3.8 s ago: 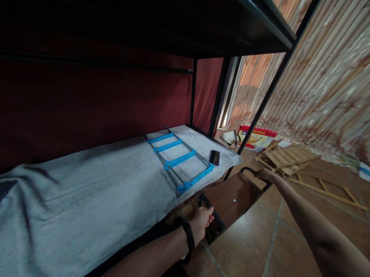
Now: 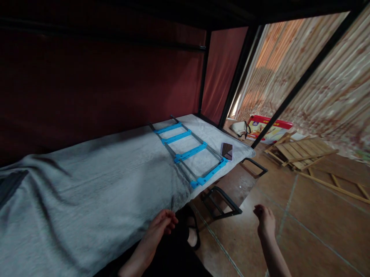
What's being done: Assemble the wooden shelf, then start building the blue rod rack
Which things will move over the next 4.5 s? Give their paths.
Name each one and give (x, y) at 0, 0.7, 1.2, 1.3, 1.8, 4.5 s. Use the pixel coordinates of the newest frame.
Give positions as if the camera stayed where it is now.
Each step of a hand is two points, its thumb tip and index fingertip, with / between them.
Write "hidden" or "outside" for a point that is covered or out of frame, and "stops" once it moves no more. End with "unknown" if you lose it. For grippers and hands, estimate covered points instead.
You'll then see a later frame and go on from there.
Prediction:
blue and gray ladder-like rack frame: (186, 147) (184, 148) (165, 137) (149, 152) (111, 176) (107, 183)
left hand: (172, 216)/(174, 220) (108, 246)/(114, 241) (107, 245)/(114, 240) (110, 239)/(117, 233) (91, 226)/(100, 221) (77, 238)/(85, 233)

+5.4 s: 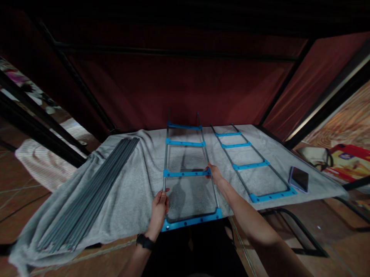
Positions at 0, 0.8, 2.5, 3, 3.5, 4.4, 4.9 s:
blue and gray ladder-like rack frame: (186, 162) (184, 165) (177, 173) (183, 175) (180, 170) stops
right hand: (208, 163)/(207, 168) (202, 164)/(202, 166) (197, 169)/(195, 170) (203, 171)/(202, 173) (199, 168)/(198, 170) (199, 176)/(198, 171) (200, 179)/(199, 172)

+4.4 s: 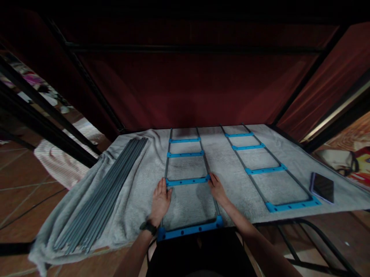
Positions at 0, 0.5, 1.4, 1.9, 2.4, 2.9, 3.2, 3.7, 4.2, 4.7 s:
left hand: (170, 191)/(166, 180) (169, 190)/(166, 181) (167, 189)/(167, 180) (164, 189)/(164, 183) (159, 193)/(160, 185) (166, 192)/(168, 185) (160, 191)/(161, 183) (126, 192)/(127, 185) (123, 195)/(119, 194) (119, 196)/(116, 194)
right hand: (210, 180)/(208, 174) (211, 182)/(210, 174) (210, 195)/(210, 184) (213, 196)/(213, 187) (210, 200)/(207, 188) (215, 199)/(212, 187) (210, 197)/(208, 187) stops

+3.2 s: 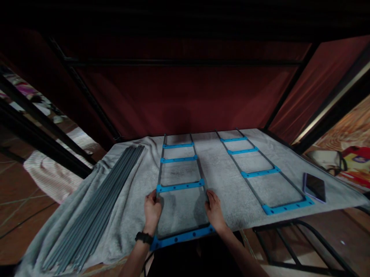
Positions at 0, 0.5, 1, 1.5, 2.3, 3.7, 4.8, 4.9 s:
gray metal rod: hidden hidden (117, 200) (114, 201) (207, 194) (252, 142) (284, 150) (284, 147)
left hand: (158, 199)/(158, 191) (123, 202)/(123, 194) (119, 205)/(115, 205) (115, 207)/(112, 204) (188, 218)/(190, 217) (163, 200)/(164, 201) unknown

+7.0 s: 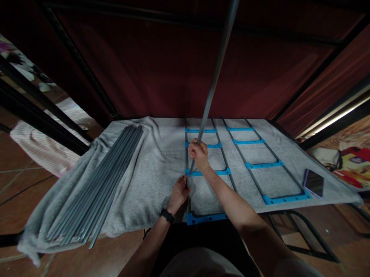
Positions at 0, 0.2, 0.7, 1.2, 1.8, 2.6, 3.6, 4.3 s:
gray metal rod: (206, 114) (204, 112) (209, 101) (203, 109) (201, 105) stops
gray metal rod: hidden hidden hidden hidden (116, 183) (137, 168) (171, 131) (124, 179)
left hand: (189, 189)/(189, 176) (189, 189)/(189, 177) (190, 189)/(188, 176) (149, 184)/(151, 178) (119, 189)/(118, 187) (133, 178)/(134, 179) (174, 130)/(176, 133) (123, 183)/(122, 181)
right hand: (190, 145)/(194, 151) (189, 144)/(195, 150) (188, 147)/(194, 154) (187, 149)/(188, 155) (197, 171)/(196, 163) (203, 179)/(200, 175) (202, 181)/(198, 178) (201, 181)/(198, 180)

